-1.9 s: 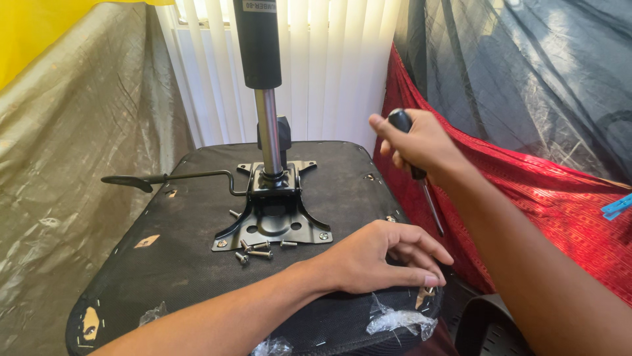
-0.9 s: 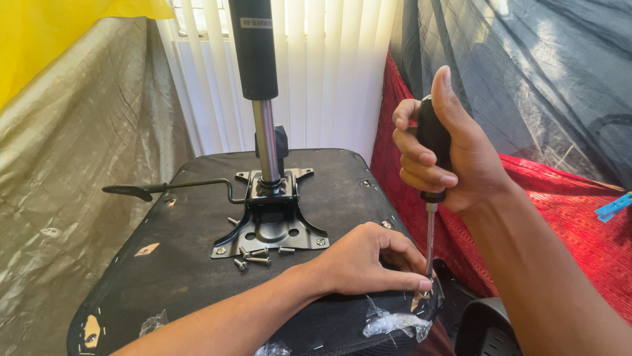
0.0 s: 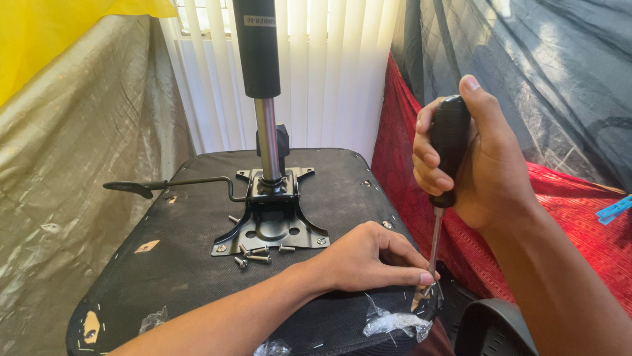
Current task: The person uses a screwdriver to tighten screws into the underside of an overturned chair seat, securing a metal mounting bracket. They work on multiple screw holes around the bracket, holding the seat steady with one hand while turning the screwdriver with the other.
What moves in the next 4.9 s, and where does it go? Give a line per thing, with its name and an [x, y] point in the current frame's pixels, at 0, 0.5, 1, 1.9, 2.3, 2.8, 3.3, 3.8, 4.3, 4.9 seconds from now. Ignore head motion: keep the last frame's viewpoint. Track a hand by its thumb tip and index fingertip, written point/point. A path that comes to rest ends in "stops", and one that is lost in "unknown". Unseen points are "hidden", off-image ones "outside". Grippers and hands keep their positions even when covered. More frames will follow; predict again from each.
right hand: [473, 81]/[426, 130] [483, 82]/[437, 120] [472, 74]/[429, 116] [448, 101]/[426, 113] [421, 108]/[427, 112] [434, 99]/[428, 112] [437, 108]/[418, 117] [479, 93]/[442, 108] [474, 94]/[434, 111] [432, 117]/[447, 109]

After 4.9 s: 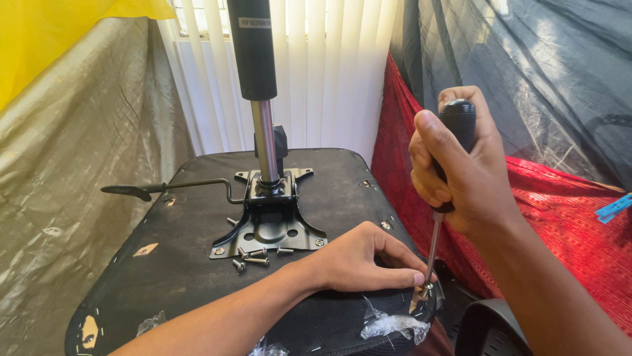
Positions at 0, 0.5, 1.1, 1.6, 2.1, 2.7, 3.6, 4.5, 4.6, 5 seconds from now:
left hand: [419, 279]/[428, 276] [421, 283]/[427, 275] [418, 287]/[425, 278] [419, 285]/[425, 279] [418, 284]/[425, 278] [419, 286]/[423, 278] [420, 283]/[425, 278] [393, 234]/[396, 234] [393, 239]/[396, 240] [394, 245]/[399, 244]
right hand: [427, 118]/[442, 109] [410, 117]/[417, 123] [444, 103]/[413, 125] [470, 96]/[405, 126] [474, 97]/[425, 128] [463, 100]/[414, 129] [430, 110]/[432, 117] [452, 110]/[458, 125] [450, 109]/[450, 123] [482, 89]/[424, 128]

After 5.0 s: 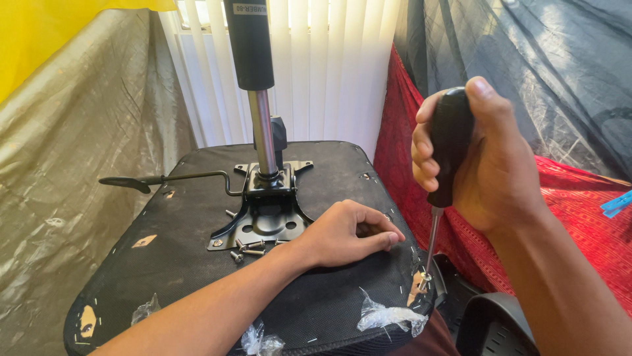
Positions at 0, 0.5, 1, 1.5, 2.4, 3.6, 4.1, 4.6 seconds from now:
left hand: [393, 238]/[398, 237] [395, 246]/[400, 243] [394, 244]/[399, 243] [402, 254]/[412, 255] [416, 271]/[422, 268] [416, 275]/[419, 272] stops
right hand: [482, 77]/[423, 118] [492, 82]/[431, 112] [425, 113]/[444, 111] [476, 89]/[424, 122] [473, 87]/[410, 126] [477, 80]/[405, 121] [440, 103]/[438, 124] [478, 81]/[407, 125]

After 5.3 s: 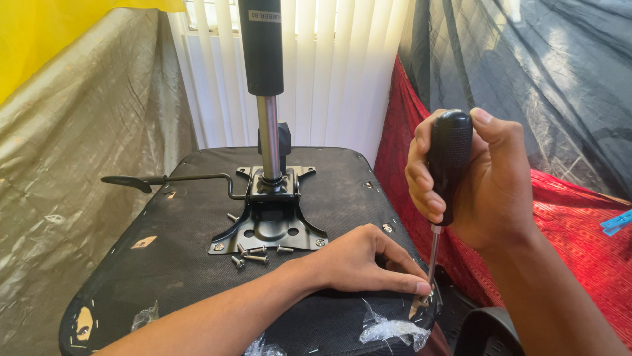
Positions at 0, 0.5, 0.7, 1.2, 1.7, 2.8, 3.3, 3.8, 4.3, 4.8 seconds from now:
left hand: [420, 290]/[423, 286] [419, 287]/[423, 285] [417, 282]/[425, 281] [415, 279]/[424, 278] [415, 279]/[426, 277] [422, 286]/[425, 281] [417, 278]/[422, 280] [412, 263]/[417, 264] [411, 263]/[417, 262] [404, 251]/[407, 248]
right hand: [482, 109]/[429, 150] [492, 109]/[435, 149] [487, 110]/[434, 150] [488, 109]/[403, 127] [468, 118]/[433, 136] [499, 99]/[425, 143] [449, 133]/[448, 128] [493, 109]/[417, 143] [434, 125]/[427, 141] [486, 102]/[419, 148]

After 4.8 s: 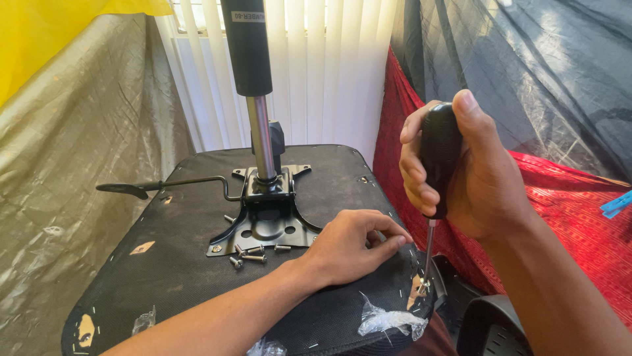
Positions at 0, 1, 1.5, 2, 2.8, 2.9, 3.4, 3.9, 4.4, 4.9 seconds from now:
black-handled screwdriver: [436, 200] [431, 201] [432, 201] [423, 201] [436, 201] [436, 200] [428, 202] [433, 204] [430, 203] [435, 203]
left hand: [401, 244]/[405, 242] [385, 236]/[387, 233] [384, 236]/[386, 234] [386, 236]/[388, 234] [385, 239]/[389, 235] [386, 239]/[389, 235] [411, 283]/[408, 275] [420, 293]/[421, 281] [419, 292]/[419, 281] [414, 291]/[419, 281]
right hand: [472, 90]/[409, 139] [447, 98]/[415, 131] [466, 88]/[402, 131] [397, 119]/[394, 141] [416, 121]/[423, 127] [412, 123]/[418, 128] [451, 104]/[402, 138] [406, 136]/[422, 136] [462, 98]/[394, 142] [424, 121]/[431, 132]

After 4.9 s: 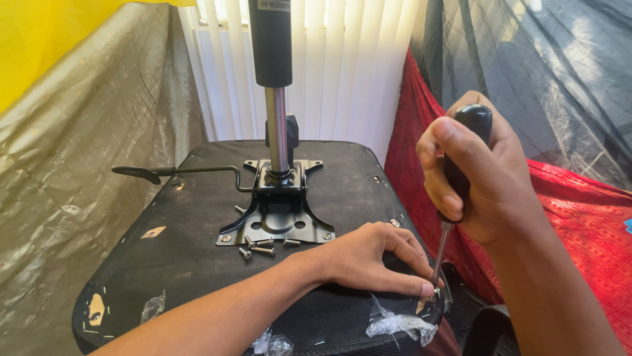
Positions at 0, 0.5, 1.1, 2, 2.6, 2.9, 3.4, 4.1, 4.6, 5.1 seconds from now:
left hand: [425, 293]/[430, 284] [427, 289]/[430, 284] [429, 295]/[433, 285] [428, 296]/[430, 287] [427, 297]/[429, 286] [427, 295]/[430, 283] [406, 282]/[429, 283] [401, 273]/[430, 281] stops
right hand: [448, 122]/[453, 134] [490, 103]/[428, 137] [454, 131]/[451, 119] [501, 103]/[440, 125] [435, 134]/[451, 131] [492, 100]/[424, 139] [465, 118]/[461, 118] [520, 93]/[425, 124] [442, 126]/[456, 119] [485, 107]/[430, 134]

